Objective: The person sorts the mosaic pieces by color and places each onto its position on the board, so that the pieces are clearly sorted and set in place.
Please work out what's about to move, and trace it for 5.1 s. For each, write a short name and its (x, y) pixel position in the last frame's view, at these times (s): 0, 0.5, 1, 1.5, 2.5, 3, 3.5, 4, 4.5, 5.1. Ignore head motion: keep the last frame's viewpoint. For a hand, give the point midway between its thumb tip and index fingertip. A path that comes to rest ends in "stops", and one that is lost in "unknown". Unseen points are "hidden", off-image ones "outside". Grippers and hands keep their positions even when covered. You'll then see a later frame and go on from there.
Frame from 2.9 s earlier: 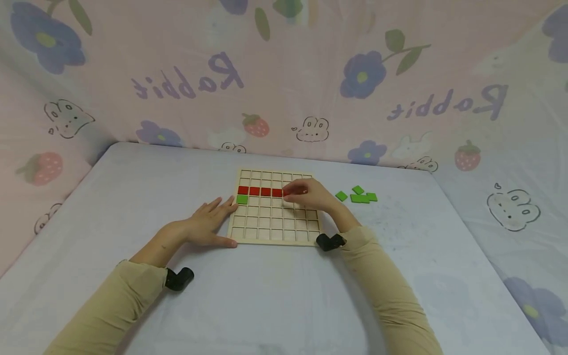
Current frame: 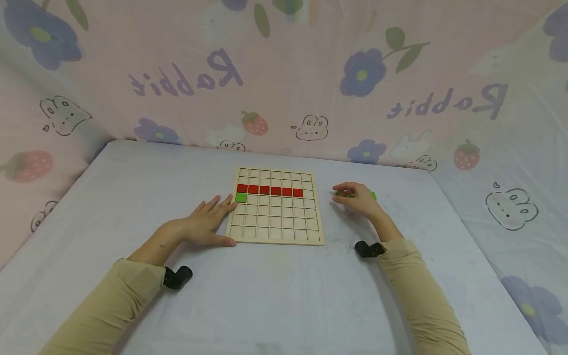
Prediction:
green square mosaic tile: (341, 193) (341, 193) (340, 195) (338, 196) (337, 196) (334, 194) (329, 192) (321, 191) (313, 191) (303, 188)
right hand: (337, 194) (341, 192) (343, 195) (343, 196) (341, 195) (337, 194) (333, 192) (325, 191) (316, 190) (304, 189)

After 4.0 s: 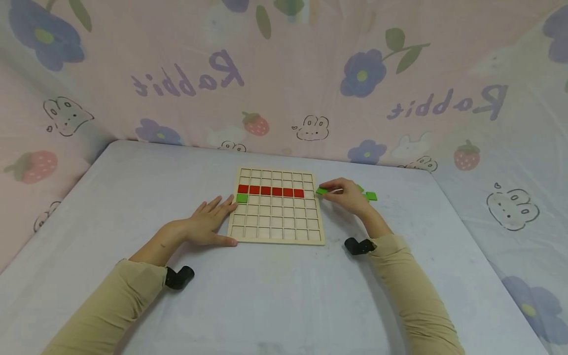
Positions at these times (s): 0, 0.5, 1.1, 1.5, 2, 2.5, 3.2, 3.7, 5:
green square mosaic tile: (322, 191) (314, 191) (304, 188) (298, 189) (291, 188) (283, 188) (268, 192) (261, 195) (253, 199)
right hand: (325, 192) (317, 190) (305, 189) (300, 189) (292, 189) (285, 189) (270, 192) (263, 195) (254, 199)

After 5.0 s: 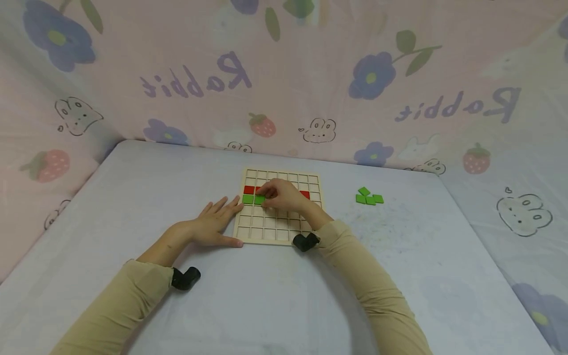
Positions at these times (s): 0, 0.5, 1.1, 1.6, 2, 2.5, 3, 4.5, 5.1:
right hand: (261, 200) (264, 196) (275, 193) (287, 193) (296, 193) (306, 192) (318, 194) (344, 198) (352, 196)

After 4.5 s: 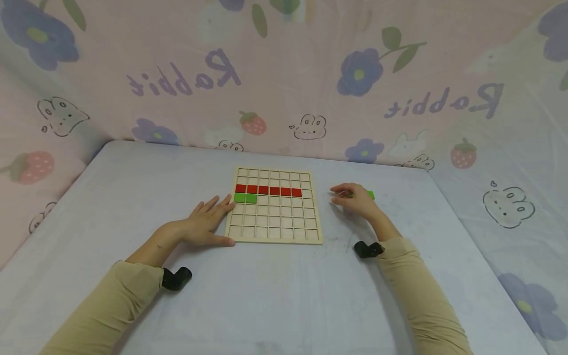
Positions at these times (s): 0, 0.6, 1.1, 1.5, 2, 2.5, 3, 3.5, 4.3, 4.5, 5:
green square mosaic tile: (352, 195) (352, 195) (352, 195) (352, 194) (351, 196) (348, 196) (347, 197) (344, 196) (337, 193) (335, 192) (329, 191)
right hand: (335, 195) (343, 193) (350, 194) (354, 195) (354, 197) (352, 196) (351, 196) (348, 195) (340, 192) (338, 191) (333, 190)

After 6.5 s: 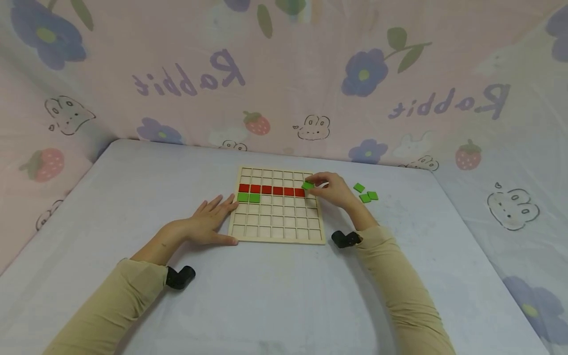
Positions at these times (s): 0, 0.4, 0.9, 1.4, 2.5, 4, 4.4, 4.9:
green square mosaic tile: (308, 185) (300, 186) (291, 188) (283, 190) (272, 198) (266, 199) stops
right hand: (310, 186) (302, 186) (293, 188) (285, 190) (273, 198) (272, 197) (279, 194) (291, 191)

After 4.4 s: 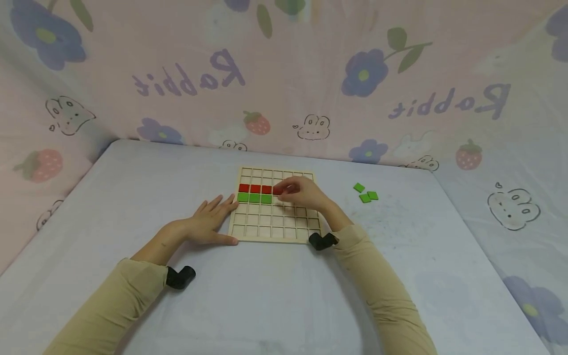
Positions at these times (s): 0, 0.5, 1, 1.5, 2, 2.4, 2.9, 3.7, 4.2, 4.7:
right hand: (279, 194) (291, 191) (305, 190) (320, 190) (329, 192) (339, 193) (347, 194) (359, 196) (364, 198) (366, 201)

